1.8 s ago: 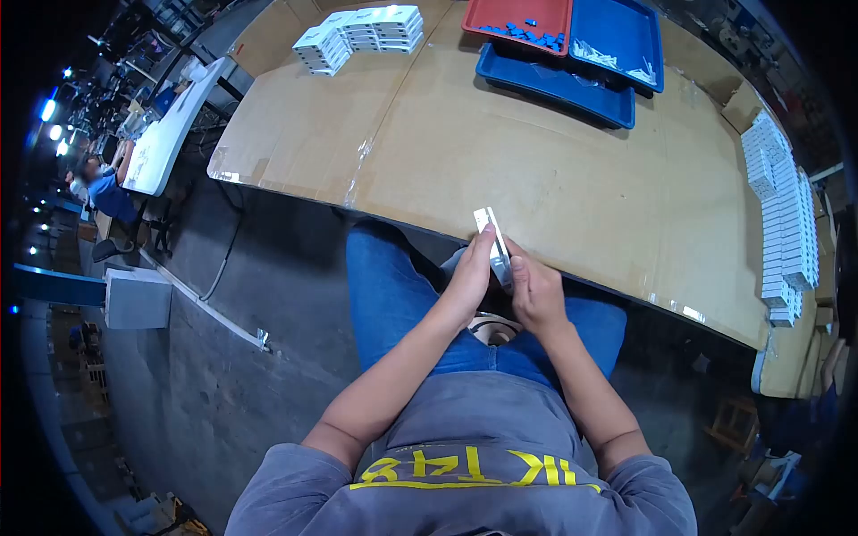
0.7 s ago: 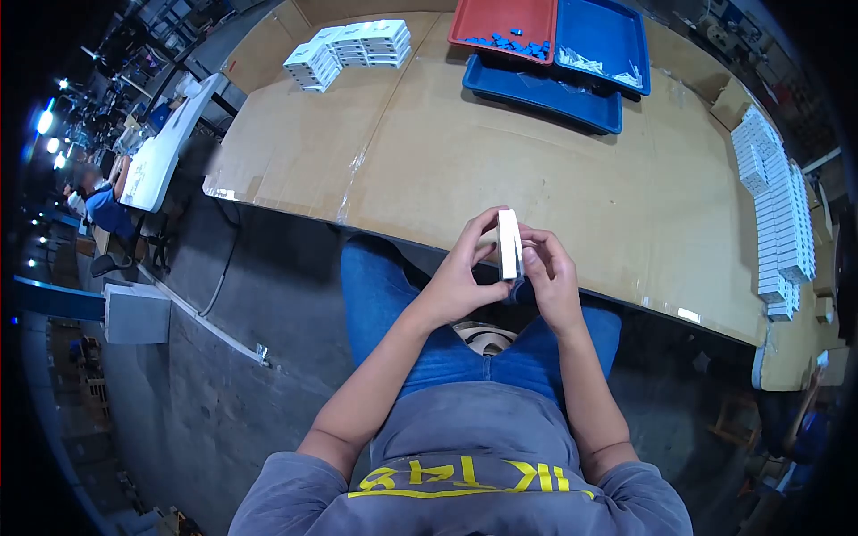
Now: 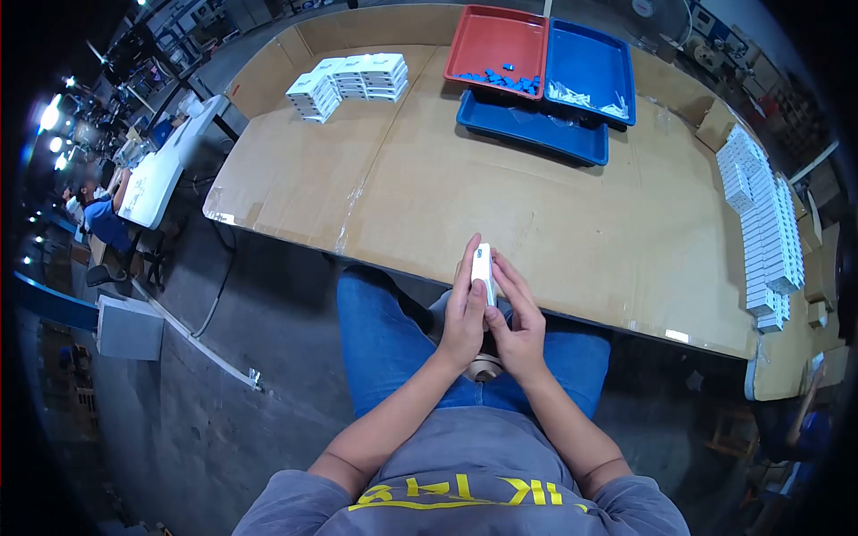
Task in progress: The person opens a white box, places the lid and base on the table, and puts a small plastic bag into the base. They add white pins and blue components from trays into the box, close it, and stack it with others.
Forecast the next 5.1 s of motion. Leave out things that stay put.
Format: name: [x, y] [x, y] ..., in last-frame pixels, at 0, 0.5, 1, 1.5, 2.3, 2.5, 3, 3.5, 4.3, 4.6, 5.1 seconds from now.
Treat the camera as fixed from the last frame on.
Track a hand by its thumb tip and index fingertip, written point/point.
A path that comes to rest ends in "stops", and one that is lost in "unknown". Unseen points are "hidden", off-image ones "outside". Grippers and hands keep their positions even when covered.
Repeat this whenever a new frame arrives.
white box base with holes: [480, 275] [478, 292] [484, 290] [476, 298] [480, 290] [461, 281] [471, 242] [462, 247] [482, 203] stops
white square box lid: [489, 276] [494, 289] [495, 289] [485, 297] [490, 296] [505, 290] [544, 241] [541, 249] [541, 205] stops
small clear plastic bag: hidden hidden hidden hidden hidden hidden hidden hidden [572, 124] [570, 123] [542, 166]
left hand: [478, 278]/[475, 241] [474, 309]/[473, 250] [498, 318]/[474, 245] [476, 315]/[474, 261] [468, 298]/[481, 260] [426, 268]/[466, 247] [449, 223]/[446, 198] [477, 293]/[478, 251] [491, 234]/[485, 213] [485, 231]/[481, 214] [527, 179]/[540, 181]
right hand: [481, 308]/[494, 264] [493, 318]/[496, 276] [507, 283]/[491, 269] [483, 299]/[484, 272] [490, 292]/[488, 270] [517, 277]/[498, 269] [549, 237]/[551, 221] [525, 280]/[531, 259] [575, 126]/[577, 120] [575, 127]/[578, 127] [570, 169]/[562, 172]

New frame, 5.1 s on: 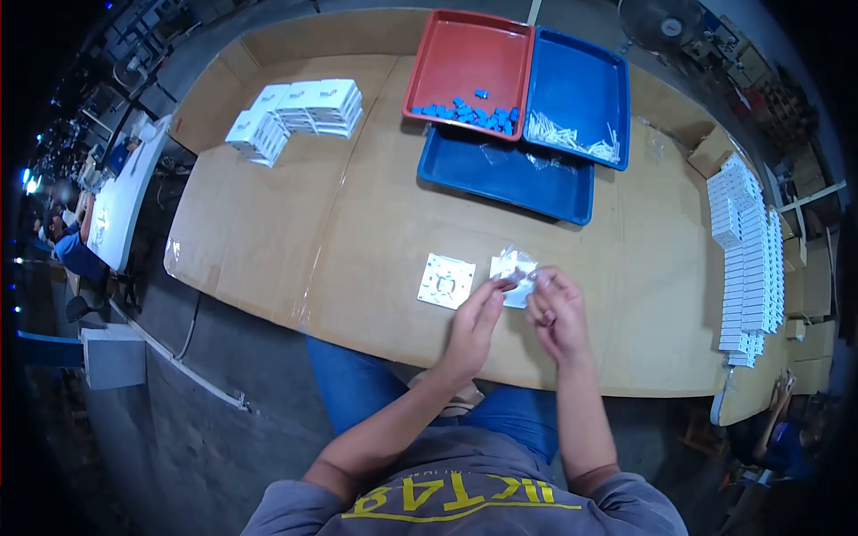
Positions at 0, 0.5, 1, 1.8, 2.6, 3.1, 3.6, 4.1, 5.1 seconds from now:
small clear plastic bag: [513, 269] [501, 287] [493, 300] [486, 310] [470, 321] [468, 330] [451, 352] [441, 317] [435, 309]
left hand: [494, 292]/[509, 279] [482, 276]/[505, 273] [480, 290]/[481, 296] [479, 302]/[488, 313] [470, 302]/[488, 315] [472, 315]/[489, 327] [459, 325]/[481, 342] [432, 291]/[464, 314] [428, 285]/[459, 298]
right hand: [544, 277]/[535, 281] [501, 297]/[494, 297] [506, 311]/[508, 292] [494, 324]/[500, 317] [487, 324]/[474, 317] [470, 324]/[460, 326] [451, 347]/[453, 359] [505, 233]/[498, 232] [550, 132]/[551, 130]

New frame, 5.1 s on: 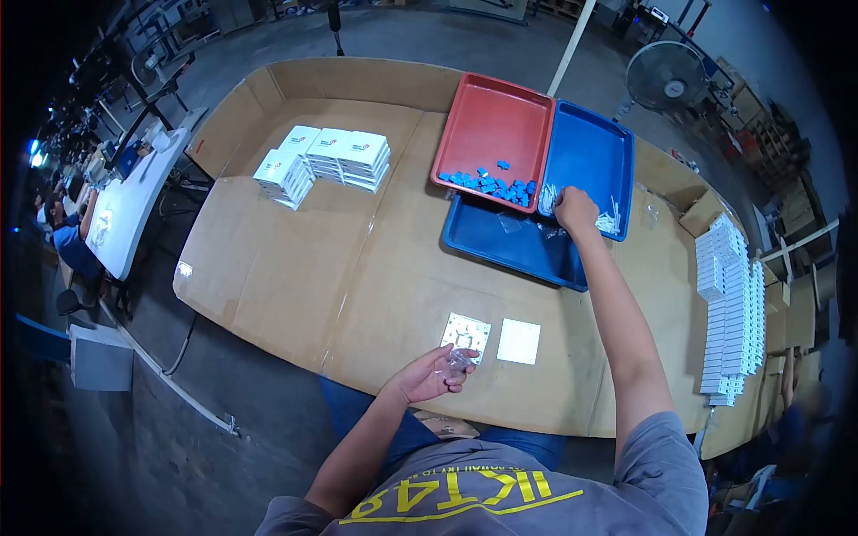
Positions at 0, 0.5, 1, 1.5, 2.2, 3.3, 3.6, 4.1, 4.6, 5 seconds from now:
small clear plastic bag: [456, 364] [455, 362] [457, 364] [458, 357] [507, 344] [497, 364] [503, 348] [498, 346] [508, 345] [510, 341]
small white pin: hidden hidden hidden [567, 216] [512, 334] [493, 376] [497, 363] [490, 359] [497, 356] [500, 349]
small white pin: hidden hidden hidden hidden hidden hidden [594, 197] [543, 325] [518, 331] [513, 331]
left hand: [451, 343]/[477, 355] [450, 344]/[476, 354] [449, 344]/[475, 354] [447, 338]/[477, 342] [506, 321]/[523, 331] [492, 346]/[519, 349] [490, 328]/[524, 334] [488, 328]/[514, 336] [502, 327]/[523, 336] [501, 328]/[521, 336]
right hand: [561, 205]/[562, 202] [554, 204]/[560, 197] [553, 204]/[559, 195] [569, 219]/[566, 213] [522, 325]/[519, 323] [570, 209]/[571, 207] [596, 196]/[592, 194] [548, 330]/[547, 322] [529, 333]/[526, 328] [524, 327]/[513, 333]

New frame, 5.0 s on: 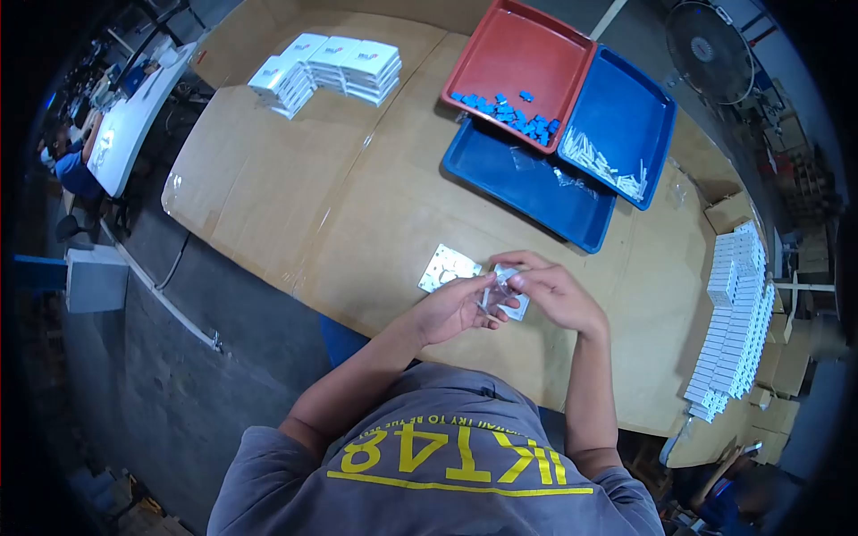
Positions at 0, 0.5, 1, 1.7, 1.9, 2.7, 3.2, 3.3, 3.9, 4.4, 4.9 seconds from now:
small clear plastic bag: [496, 291] [482, 303] [478, 315] [480, 314] [482, 293] [509, 284] [514, 290] [515, 289] [512, 310] [506, 342] [497, 338]
small white pin: hidden hidden hidden [621, 172] [634, 164] [528, 267] [517, 278] [521, 279] hidden hidden hidden
left hand: [489, 274]/[510, 288] [475, 279]/[502, 300] [471, 292]/[497, 311] [472, 289]/[501, 305] [468, 271]/[500, 279] [499, 264]/[526, 276] [507, 268]/[529, 280] [509, 268]/[532, 280] [511, 293]/[530, 306] [507, 339]/[521, 333] [500, 323]/[514, 328]
right hand: [515, 278]/[501, 283] [617, 220]/[613, 215] [626, 184]/[626, 179] [624, 171]/[626, 173] [647, 162]/[642, 163] [538, 266]/[539, 258] [530, 277]/[523, 277] [535, 271]/[527, 273] [618, 209]/[613, 206] [640, 197]/[639, 191] [636, 186]/[638, 180]

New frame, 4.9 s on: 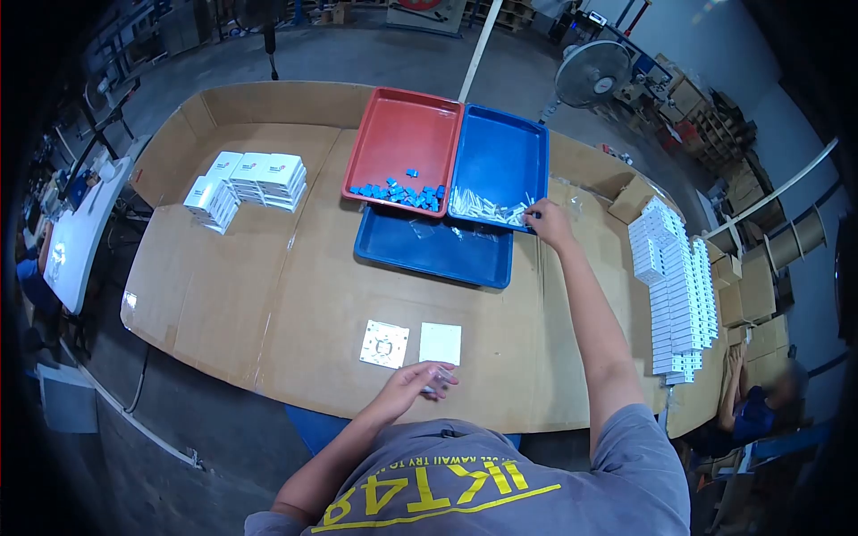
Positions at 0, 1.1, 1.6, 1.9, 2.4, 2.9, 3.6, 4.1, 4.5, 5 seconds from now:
small clear plastic bag: [437, 382] [431, 359] [428, 361] [430, 369] [432, 367] [430, 366] [415, 382] [411, 370] [416, 354] [424, 357]
small white pin: [526, 212] [436, 348] [430, 349] hidden hidden hidden hidden hidden hidden hidden
small white pin: hidden hidden hidden hidden hidden hidden [458, 190] [490, 180] [445, 310] [424, 345]
left hand: [433, 368]/[450, 370] [423, 344]/[443, 351] [418, 347]/[438, 355] [425, 348]/[444, 356] [428, 349]/[447, 356] [423, 345]/[446, 352] [405, 361]/[433, 370] [399, 356]/[427, 359] [400, 337]/[429, 343] [412, 342]/[434, 345]
right hand: [526, 216]/[526, 210] [447, 347]/[444, 339] [448, 337]/[437, 345] [431, 353]/[424, 365] [433, 349]/[426, 362] [449, 322]/[441, 328] [458, 188]/[460, 188] [498, 173]/[498, 171] [460, 306]/[458, 303] [428, 344]/[426, 342]

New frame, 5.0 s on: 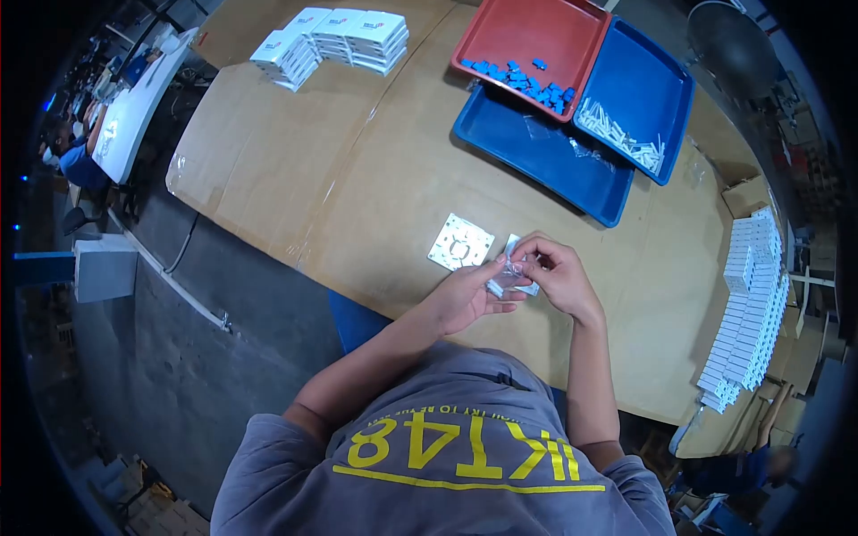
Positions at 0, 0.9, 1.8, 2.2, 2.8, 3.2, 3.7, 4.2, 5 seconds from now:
small clear plastic bag: [505, 279] [507, 276] [513, 261] [516, 261] [511, 261] [504, 261] [491, 244] [502, 249] [498, 256]
left hand: [498, 256]/[520, 267] [502, 263]/[519, 274] [500, 251]/[503, 246] [506, 257]/[509, 247] [504, 256]/[506, 246] [495, 256]/[499, 252] [474, 238]/[484, 243] [480, 247]/[481, 238] [484, 257]/[483, 241]
right hand: [516, 265]/[514, 263] [521, 268]/[524, 258] [527, 254]/[529, 249] [525, 259]/[530, 251] [517, 257]/[519, 253] [511, 258]/[512, 256] [511, 253]/[506, 241] [489, 260]/[493, 228] [496, 251]/[493, 243]

